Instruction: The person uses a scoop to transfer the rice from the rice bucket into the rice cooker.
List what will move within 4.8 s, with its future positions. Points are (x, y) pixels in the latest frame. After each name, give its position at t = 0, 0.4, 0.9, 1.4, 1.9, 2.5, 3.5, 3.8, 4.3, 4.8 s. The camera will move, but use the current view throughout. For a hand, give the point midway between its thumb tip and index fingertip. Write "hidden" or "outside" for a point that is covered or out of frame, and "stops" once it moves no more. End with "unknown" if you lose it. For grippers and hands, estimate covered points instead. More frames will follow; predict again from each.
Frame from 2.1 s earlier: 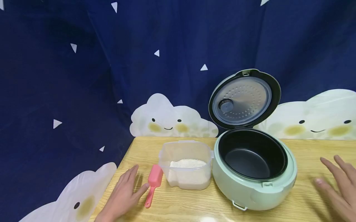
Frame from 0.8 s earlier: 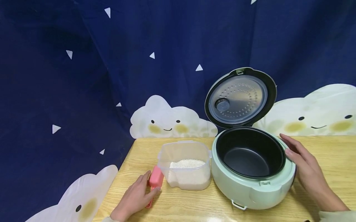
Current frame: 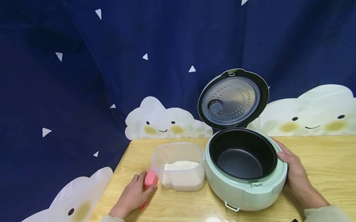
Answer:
pink plastic scoop: (150, 182) (151, 182) (151, 181) (146, 178) (137, 169) (135, 157) (148, 151) (155, 154) (162, 156) (167, 158)
left hand: (153, 178) (154, 180) (154, 183) (148, 182) (136, 170) (131, 156) (144, 151) (149, 151) (150, 155) (158, 156)

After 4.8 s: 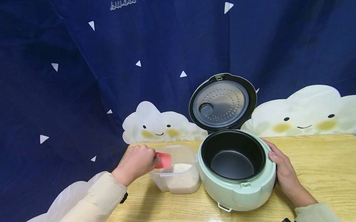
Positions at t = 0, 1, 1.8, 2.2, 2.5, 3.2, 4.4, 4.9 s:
pink plastic scoop: (161, 160) (168, 167) (174, 167) (174, 168) (174, 167) (174, 167) (179, 169) (180, 171)
left hand: (152, 159) (166, 163) (172, 166) (173, 167) (173, 167) (174, 167) (176, 165) (178, 167)

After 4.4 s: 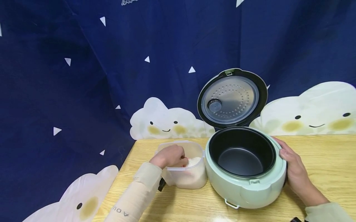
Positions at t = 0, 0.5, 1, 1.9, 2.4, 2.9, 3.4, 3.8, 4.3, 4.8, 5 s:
pink plastic scoop: (186, 165) (187, 168) (187, 163) (188, 157) (187, 153) (183, 151) (181, 148) (191, 143) (214, 140) (221, 143) (224, 143)
left hand: (183, 161) (185, 163) (184, 162) (181, 155) (179, 152) (175, 150) (174, 148) (184, 141) (204, 137) (211, 138) (214, 137)

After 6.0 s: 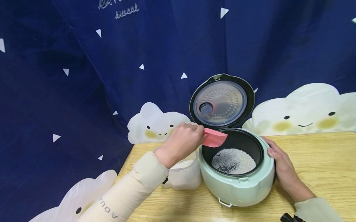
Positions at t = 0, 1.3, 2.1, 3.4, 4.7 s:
pink plastic scoop: (212, 138) (168, 152) (171, 162) (176, 166) (178, 166)
left hand: (202, 135) (158, 150) (166, 156) (174, 165) (175, 167)

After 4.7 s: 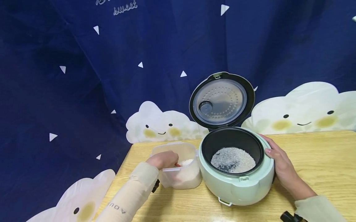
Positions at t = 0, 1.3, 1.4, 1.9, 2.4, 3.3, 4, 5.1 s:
pink plastic scoop: (177, 165) (180, 162) (180, 162) (180, 161) (182, 155) (178, 152) (178, 148) (208, 139)
left hand: (174, 167) (177, 163) (178, 163) (178, 160) (175, 154) (171, 151) (169, 147) (199, 137)

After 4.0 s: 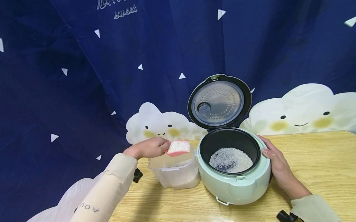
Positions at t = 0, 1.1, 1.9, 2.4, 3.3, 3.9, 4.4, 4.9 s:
pink plastic scoop: (177, 148) (206, 139) (217, 138) (220, 137) (216, 137) (208, 137) (193, 134) (179, 135)
left hand: (168, 147) (197, 138) (206, 136) (211, 135) (206, 137) (198, 136) (182, 134) (168, 133)

